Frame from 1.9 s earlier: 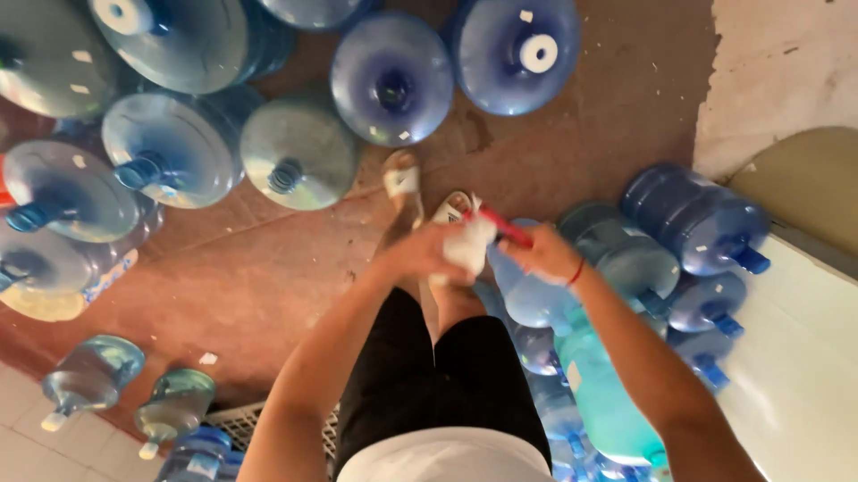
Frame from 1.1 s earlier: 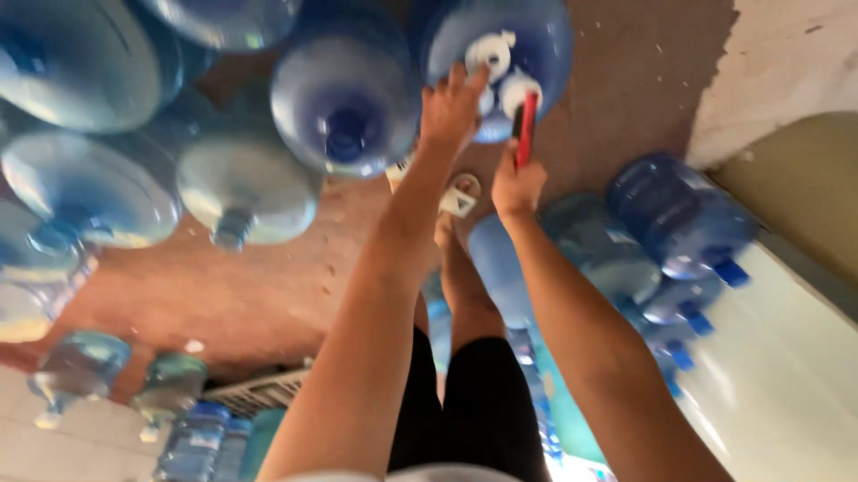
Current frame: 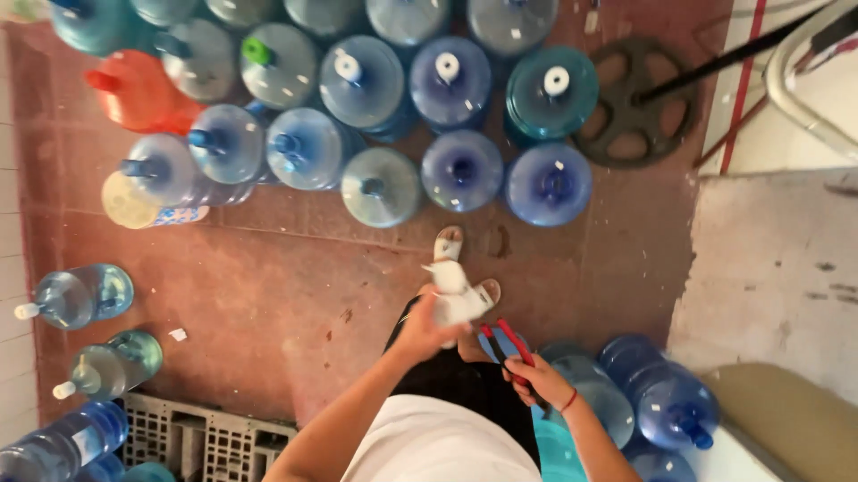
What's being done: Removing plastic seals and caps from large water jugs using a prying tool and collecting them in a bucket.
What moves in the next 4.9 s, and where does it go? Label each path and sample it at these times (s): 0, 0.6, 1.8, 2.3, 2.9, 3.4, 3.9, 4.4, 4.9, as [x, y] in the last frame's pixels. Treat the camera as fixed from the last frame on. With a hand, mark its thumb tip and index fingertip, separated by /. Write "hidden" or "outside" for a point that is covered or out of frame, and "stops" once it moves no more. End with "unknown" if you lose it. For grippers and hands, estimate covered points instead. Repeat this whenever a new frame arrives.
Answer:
red and black pliers: [511, 353] [478, 309] [242, 238] [202, 324] [196, 359] [233, 373] [375, 313] [486, 248] [563, 85]
bunch of white caps: [450, 284] [252, 415] outside hidden hidden hidden hidden hidden hidden
left hand: [468, 327]/[451, 297] [262, 407]/[258, 409] [15, 239]/[3, 233] [53, 245]/[77, 253] [48, 296]/[52, 294] [127, 203]/[136, 193] [210, 234]/[211, 230] [341, 154]/[343, 149] [503, 143]/[501, 117]
right hand: [506, 361]/[511, 380] [471, 320]/[481, 333] [237, 250]/[246, 259] [194, 332]/[198, 345] [189, 372]/[183, 382] [204, 364]/[226, 380] [358, 320]/[361, 325] [473, 251]/[468, 274] [556, 97]/[557, 112]

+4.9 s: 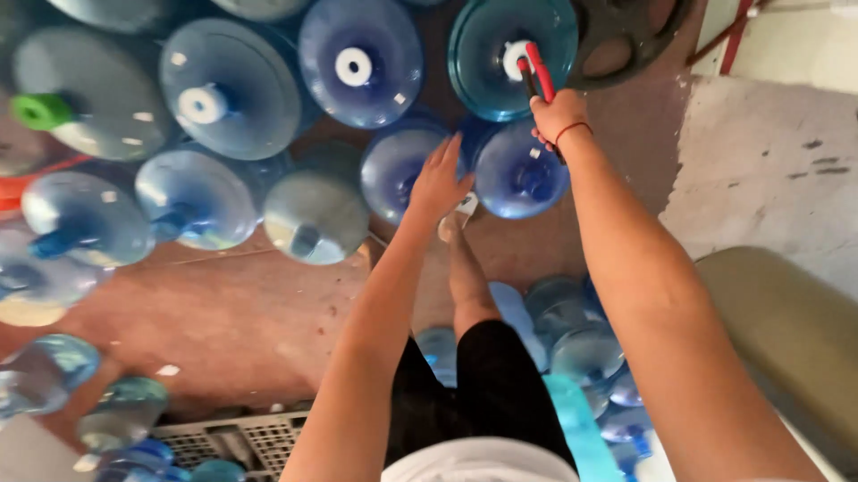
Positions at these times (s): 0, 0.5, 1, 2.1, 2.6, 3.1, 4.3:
red and black pliers: [539, 80] [522, 73] [518, 88] [352, 73] [381, 99] [394, 196] [255, 137]
white jug cap: [519, 60] [506, 76] [516, 72] hidden hidden [344, 220] hidden
white jug cap: [354, 66] [354, 66] [354, 66] [354, 66] [358, 77] [352, 173] hidden
white jug cap: [201, 104] [201, 104] [201, 104] [201, 104] [201, 104] [201, 104] [239, 110]
left hand: [469, 176]/[458, 136] [511, 99]/[506, 53] [503, 84]/[509, 53] [368, 108]/[348, 58] [375, 114]/[341, 64] [341, 207]/[346, 155] [245, 137]/[207, 89]
right hand: [531, 102]/[535, 122] [525, 95]/[533, 113] [515, 107]/[518, 127] [370, 90]/[380, 109] [375, 113]/[384, 127] [383, 192]/[395, 204] [246, 149]/[262, 155]

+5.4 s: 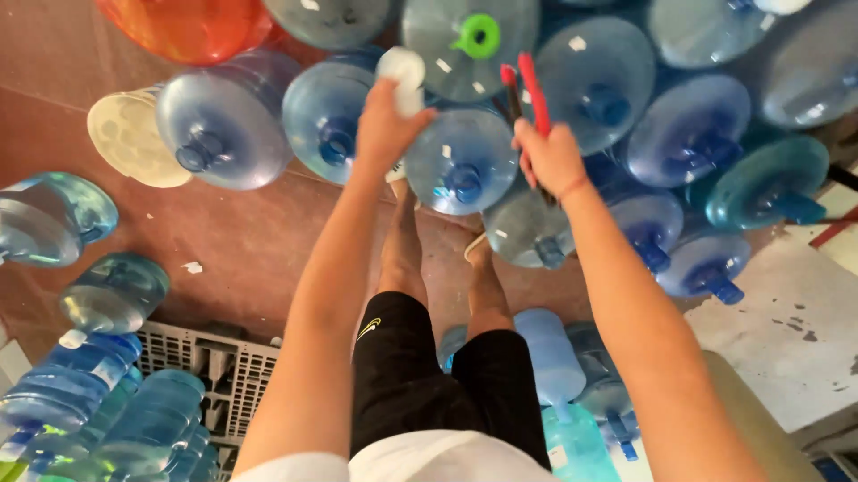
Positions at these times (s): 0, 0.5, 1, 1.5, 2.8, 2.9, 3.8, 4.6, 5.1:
red and black pliers: [528, 104] [492, 64] [503, 182] [455, 352] [426, 345] [447, 344] [576, 348] outside outside
white jug cap: [401, 70] outside [418, 50] [385, 308] hidden hidden hidden hidden hidden
green jug cap: [479, 36] [485, 35] [491, 145] [415, 331] [120, 115] stops
blue water jug: [335, 118] [335, 118] [335, 118] [335, 118] [335, 118] [335, 118] [353, 109] [324, 101] [313, 93]
left hand: [434, 113]/[396, 79] [454, 50]/[451, 9] [449, 84]/[417, 61] [397, 343]/[397, 302] [277, 292]/[275, 281] [289, 309]/[290, 297] [349, 125]/[347, 122] [348, 59]/[321, 40] outside
right hand: [517, 128]/[516, 155] [480, 77]/[478, 103] [491, 176]/[496, 192] [451, 366]/[462, 361] [415, 347]/[417, 378] [433, 347]/[434, 362] [560, 350]/[556, 359] outside outside

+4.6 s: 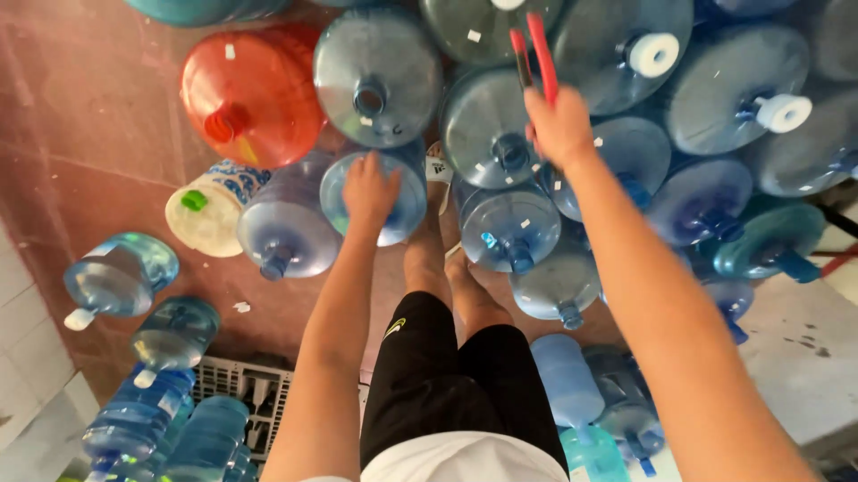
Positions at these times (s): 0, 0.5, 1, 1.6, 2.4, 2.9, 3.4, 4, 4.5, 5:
red and black pliers: [535, 64] [514, 25] [494, 49] [559, 140] [611, 98] [611, 192] [793, 149] [697, 143] [666, 282] [516, 369]
white jug cap: [507, 3] outside [489, 5] [549, 47] [588, 120] [608, 157] hidden hidden hidden hidden
white jug cap: [654, 54] [654, 54] [654, 54] [654, 54] [626, 64] [629, 145] [712, 99] [662, 141] [621, 175] [485, 418]
white jug cap: [784, 112] [784, 112] [784, 112] [784, 112] [784, 112] [784, 112] [784, 112] [724, 118] [677, 248] [510, 360]
left hand: [397, 171]/[375, 157] [489, 23]/outside [467, 42]/outside [549, 1]/[541, 15] [579, 86]/[608, 33] [626, 161]/[632, 124] [694, 108]/[734, 72] [690, 98]/[712, 76] [605, 193]/[631, 145] [507, 435]/[503, 384]
right hand: [530, 93]/[533, 121] [508, 46]/[510, 66] [490, 59]/[493, 70] [556, 158]/[544, 174] [604, 106]/[588, 123] [607, 184]/[600, 199] [772, 153]/[777, 167] [692, 141]/[679, 141] [662, 272]/[660, 287] [521, 384]/[522, 374]

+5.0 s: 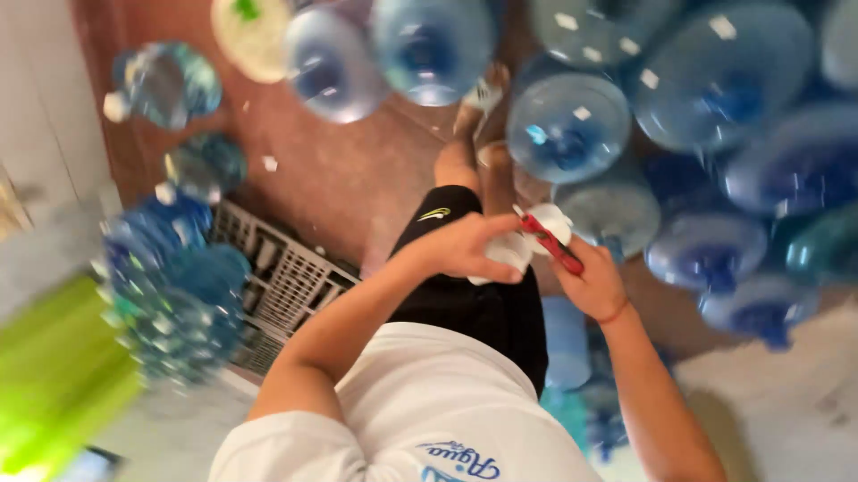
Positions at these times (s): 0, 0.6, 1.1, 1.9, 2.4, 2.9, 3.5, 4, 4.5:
red and black pliers: [550, 241] [462, 210] [484, 257] [571, 354] [583, 360] [650, 365] [741, 382] [777, 332] outside
white jug cap: [547, 228] [249, 103] hidden hidden hidden hidden hidden hidden hidden
grey-green water jug: [610, 214] [610, 214] [610, 214] [610, 214] [610, 214] [608, 205] [483, 187] [465, 149] [456, 145]
left hand: [524, 280]/[537, 232] [275, 121]/[267, 116] [277, 122]/[269, 114] [439, 250]/[434, 232] [565, 246]/[560, 227] [610, 260]/[617, 237] [483, 208]/[470, 194] [455, 187]/[432, 169] outside
right hand: [549, 257]/[555, 249] [458, 225]/[475, 242] [472, 265]/[477, 279] [560, 350]/[551, 357] [573, 358]/[561, 363] [638, 373]/[630, 383] [725, 386]/[722, 393] [758, 335]/[755, 347] outside

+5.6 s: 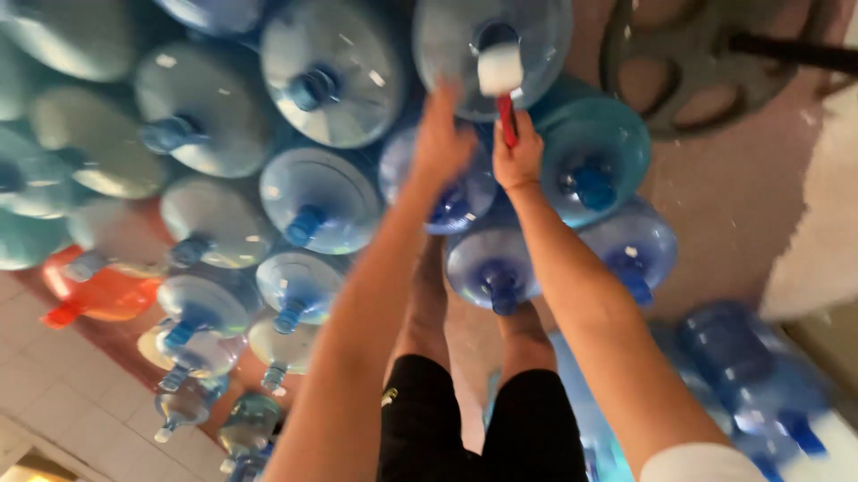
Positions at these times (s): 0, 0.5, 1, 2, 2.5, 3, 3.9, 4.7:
red and black pliers: [508, 118] [461, 314] outside outside outside outside hidden [247, 3]
white jug cap: [500, 68] [403, 217] [378, 156] [327, 37] hidden hidden hidden hidden
white jug cap: hidden outside outside outside [115, 40] hidden hidden hidden
left hand: [463, 134]/[458, 82] [393, 207]/[377, 198] outside [348, 25]/outside [140, 39]/[134, 29] outside outside [246, 3]/outside
right hand: [501, 121]/[506, 116] [449, 328]/[468, 362] outside [376, 0]/[383, 30] [204, 31]/[228, 62] outside unknown

